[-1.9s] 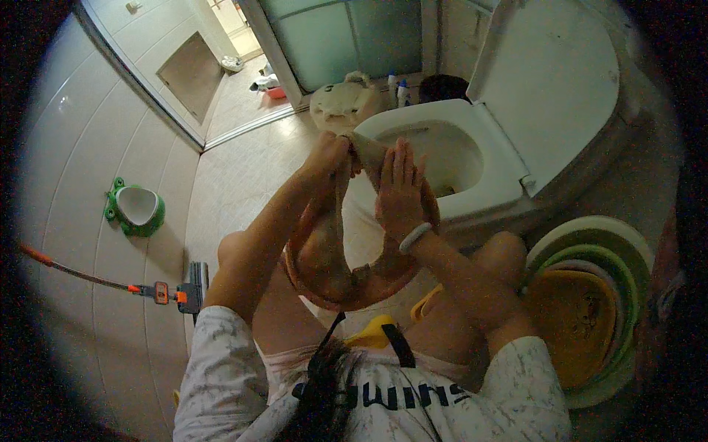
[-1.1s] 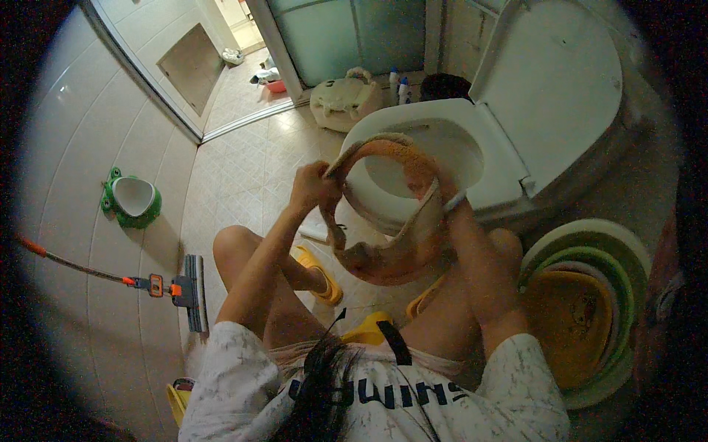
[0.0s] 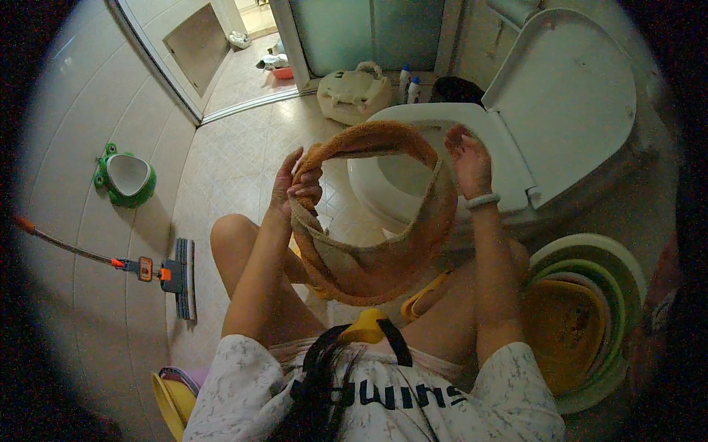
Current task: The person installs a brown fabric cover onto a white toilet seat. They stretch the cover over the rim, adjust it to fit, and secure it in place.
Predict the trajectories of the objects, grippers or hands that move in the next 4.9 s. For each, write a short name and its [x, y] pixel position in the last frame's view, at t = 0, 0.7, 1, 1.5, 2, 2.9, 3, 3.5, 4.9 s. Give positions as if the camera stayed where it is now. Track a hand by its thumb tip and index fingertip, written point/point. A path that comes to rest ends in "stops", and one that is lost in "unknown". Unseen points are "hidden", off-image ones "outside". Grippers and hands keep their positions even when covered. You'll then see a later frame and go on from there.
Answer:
brown fabric toilet seat cover: [374, 213] [430, 190] [432, 189] [414, 198] [416, 189] [408, 188] [404, 191] [434, 188] [433, 200]
left hand: [298, 151]/[317, 154] [389, 180]/[360, 142] [369, 170]/[363, 146] [340, 169]/[349, 169] [382, 177]/[339, 166] [338, 164]/[339, 168] [342, 160]/[346, 164] [374, 143]/[378, 140] [380, 165]/[386, 172]
right hand: [466, 131]/[456, 124] [451, 138]/[437, 135] [458, 140]/[445, 136] [473, 144]/[464, 137] [475, 147]/[467, 138] [429, 158]/[415, 157] [387, 203]/[380, 202] [375, 192]/[372, 182] [433, 151]/[420, 146]

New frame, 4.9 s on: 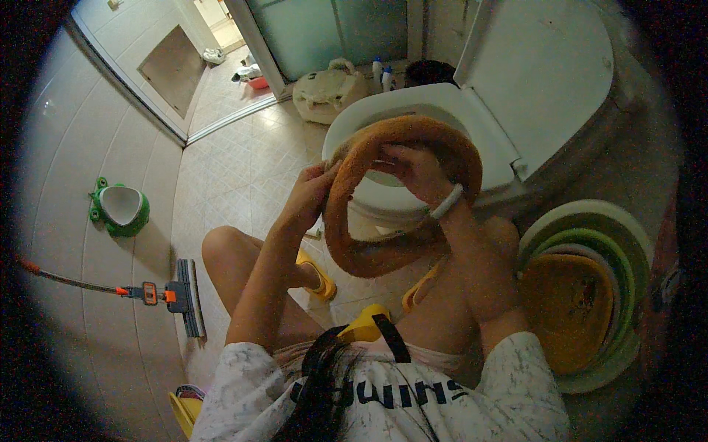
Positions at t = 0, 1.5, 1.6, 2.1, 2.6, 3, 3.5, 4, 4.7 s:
brown fabric toilet seat cover: [400, 192] [394, 174] [393, 174] [387, 164] [397, 150] [404, 127] [344, 113] [415, 160] [384, 172]
left hand: [339, 164]/[349, 170] [337, 116]/[342, 114] [330, 114]/[329, 111] [333, 118]/[329, 122] [348, 102]/[351, 104] [353, 84]/[357, 82] [296, 75]/[311, 77] [400, 94]/[405, 93] [351, 95]/[363, 88]
right hand: [391, 141]/[378, 138] [460, 151]/[455, 149] [454, 144]/[451, 143] [469, 118]/[462, 106] [476, 107]/[481, 110] [479, 92]/[479, 95] [438, 78]/[429, 78] [480, 161]/[479, 168] [497, 171]/[479, 172]

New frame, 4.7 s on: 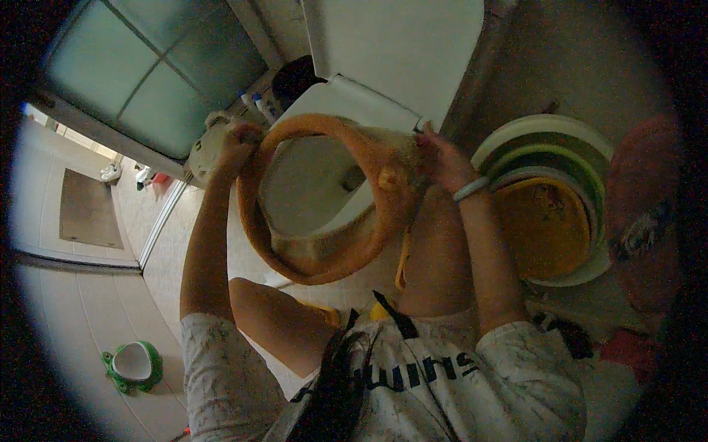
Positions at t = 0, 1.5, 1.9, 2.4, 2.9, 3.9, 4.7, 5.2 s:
brown fabric toilet seat cover: [330, 197] [282, 255] [308, 228] [331, 229] [314, 199] [361, 181] [361, 180] [350, 177]
left hand: [253, 145]/[258, 131] [225, 226]/[231, 205] [286, 171]/[291, 155] [259, 184]/[263, 177] [305, 116]/[311, 110] [336, 101]/[331, 101] [338, 97]/[334, 91] [313, 103]/[308, 102]
right hand: [430, 128]/[414, 138] [337, 233]/[339, 242] [373, 181]/[373, 173] [398, 164]/[394, 160] [383, 176]/[368, 175] [450, 161]/[456, 162] [439, 182]/[444, 174] [436, 184]/[440, 175]

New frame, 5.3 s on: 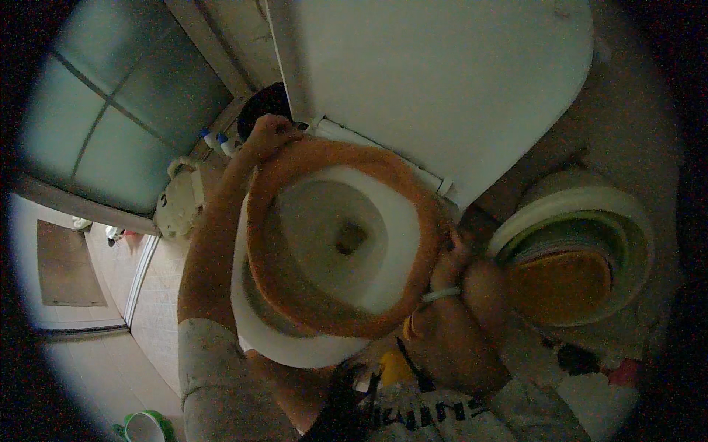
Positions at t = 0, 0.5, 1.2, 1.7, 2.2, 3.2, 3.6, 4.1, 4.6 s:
brown fabric toilet seat cover: [345, 236] [347, 226] [344, 226] [345, 230] [339, 230] [308, 246] [308, 246] [310, 241] [310, 248]
left hand: [294, 136]/[288, 136] [290, 134]/[289, 131] [264, 209]/[241, 196] [261, 269]/[282, 251] [264, 291]/[275, 281] [227, 299]/[237, 300] [229, 295]/[231, 297] [237, 299]/[235, 297] [241, 310]/[242, 307]
right hand: [440, 237]/[445, 225] [443, 239]/[444, 230] [439, 246]/[450, 228] [403, 247]/[424, 213] [389, 240]/[413, 207] [385, 273]/[397, 234] [384, 285]/[388, 248] [383, 281]/[395, 238] [388, 280]/[404, 230]

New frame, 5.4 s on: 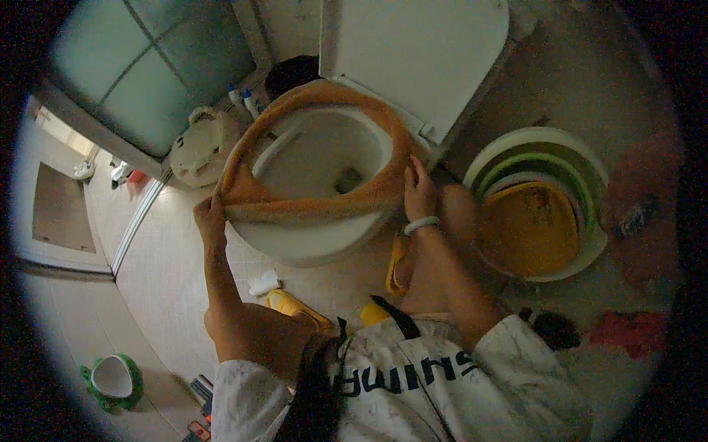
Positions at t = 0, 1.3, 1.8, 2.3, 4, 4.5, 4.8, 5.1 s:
brown fabric toilet seat cover: [321, 157] [324, 150] [315, 150] [310, 126] [284, 172] [271, 150] [287, 157] [286, 156]
left hand: [216, 194]/[224, 204] [202, 185]/[209, 183] [216, 196]/[218, 200] [252, 168]/[247, 153] [206, 198]/[213, 179] [226, 196]/[225, 185] [239, 199]/[236, 180] [233, 195]/[232, 179]
right hand: [408, 167]/[414, 157] [434, 152]/[442, 157] [414, 135]/[423, 134] [400, 119]/[396, 116] [351, 112]/[343, 118] [354, 86]/[329, 95] [364, 109]/[353, 112] [370, 133]/[354, 138]

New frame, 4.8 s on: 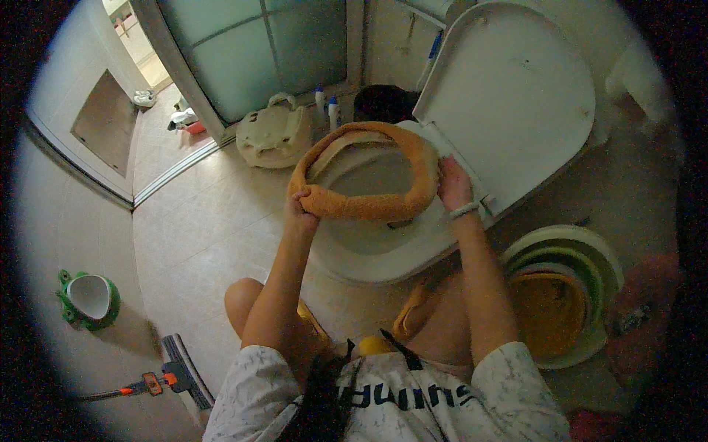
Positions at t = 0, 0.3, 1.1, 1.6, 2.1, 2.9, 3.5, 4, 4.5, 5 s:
brown fabric toilet seat cover: [365, 172] [366, 172] [425, 186] [412, 204] [401, 211] [402, 191] [413, 164] [416, 170] [402, 184] [396, 194]
white toilet seat: [385, 202] [385, 202] [385, 202] [385, 202] [385, 202] [396, 193] [403, 170] [408, 171] [401, 184] [391, 192]
left hand: [308, 192]/[309, 174] [306, 186]/[308, 171] [375, 205]/[381, 195] [355, 211]/[349, 210] [308, 224]/[296, 215] [294, 174]/[297, 169] [302, 109]/[305, 105] [299, 120]/[304, 113] [280, 147]/[286, 147] [276, 161]/[284, 160]
right hand: [446, 157]/[433, 156] [444, 180]/[429, 179] [488, 210]/[488, 212] [484, 216]/[484, 219] [481, 214]/[481, 214] [485, 216]/[484, 216] [484, 213]/[477, 208] [481, 203]/[472, 192] [471, 227]/[459, 217] [388, 295]/[397, 266]

